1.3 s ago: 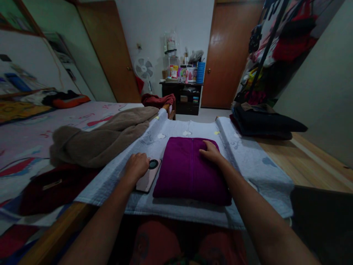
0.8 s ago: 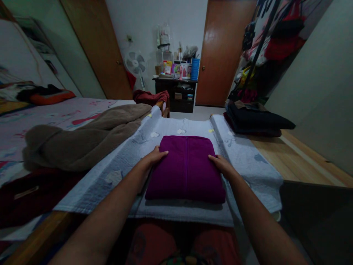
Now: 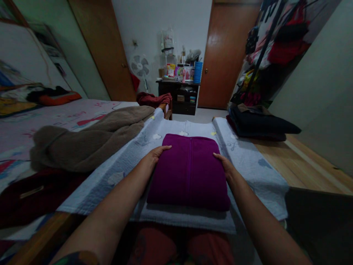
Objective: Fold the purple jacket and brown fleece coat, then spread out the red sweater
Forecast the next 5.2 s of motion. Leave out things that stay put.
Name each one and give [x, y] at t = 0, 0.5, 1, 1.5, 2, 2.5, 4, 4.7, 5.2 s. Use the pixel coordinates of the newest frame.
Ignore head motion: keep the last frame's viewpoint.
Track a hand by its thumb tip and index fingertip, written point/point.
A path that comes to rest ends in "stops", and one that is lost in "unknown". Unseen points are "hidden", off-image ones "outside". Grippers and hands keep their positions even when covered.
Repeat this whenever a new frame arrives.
purple zip-up jacket: [190, 169] [194, 134] [194, 123] [192, 161] [190, 168] stops
left hand: [174, 148]/[175, 151] [175, 124]/[176, 119] unknown
right hand: [212, 155]/[208, 157] [218, 130]/[213, 127] [215, 132]/[214, 123] [215, 170]/[215, 157] [225, 174]/[219, 169] [201, 187]/[198, 172] unknown

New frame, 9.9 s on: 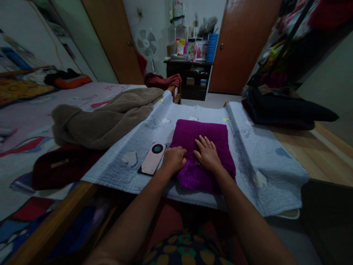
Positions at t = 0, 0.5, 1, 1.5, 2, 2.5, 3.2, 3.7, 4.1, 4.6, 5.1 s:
left hand: [183, 157]/[184, 157] [181, 158]/[182, 159] [179, 158]/[181, 160] [177, 159]/[180, 159] [177, 140]/[178, 143] [181, 137]/[182, 138] [160, 133]/[160, 133] [158, 135]/[157, 136] [191, 154]/[194, 154] [193, 157]/[193, 159] [168, 145]/[167, 151]

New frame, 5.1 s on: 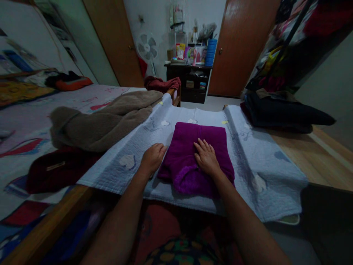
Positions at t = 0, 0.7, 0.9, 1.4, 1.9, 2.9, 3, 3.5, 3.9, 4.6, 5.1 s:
left hand: [166, 148]/[165, 154] [172, 166]/[175, 167] [172, 166]/[174, 168] [171, 152]/[172, 156] [190, 163]/[192, 163] [187, 155]/[187, 159] [186, 154]/[187, 160] [186, 156]/[186, 159] [173, 145]/[172, 154] [180, 155]/[173, 143] [180, 160]/[169, 147]

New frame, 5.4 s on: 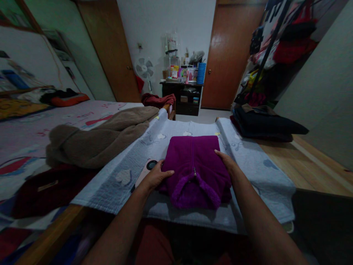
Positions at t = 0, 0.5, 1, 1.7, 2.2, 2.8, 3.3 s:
purple zip-up jacket: [195, 169] [198, 164] [194, 166] [194, 166] [194, 167] [197, 160] [192, 165]
left hand: [176, 171]/[171, 162] [175, 150]/[177, 141] [167, 169]/[151, 158] [176, 172]/[174, 165] [179, 174]/[172, 163] [170, 151]/[167, 144] [175, 135]/[173, 131]
right hand: [214, 152]/[210, 154] [221, 162]/[220, 161] [219, 148]/[220, 144] [204, 145]/[206, 141] [207, 142]/[208, 147] [218, 146]/[218, 146] [221, 177]/[222, 170]

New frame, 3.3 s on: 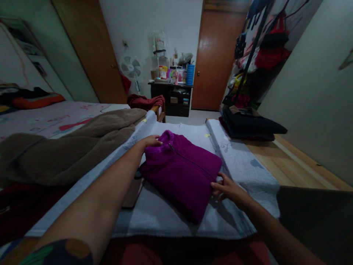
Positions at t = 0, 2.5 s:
left hand: [163, 140]/[161, 135] [170, 178]/[170, 175]

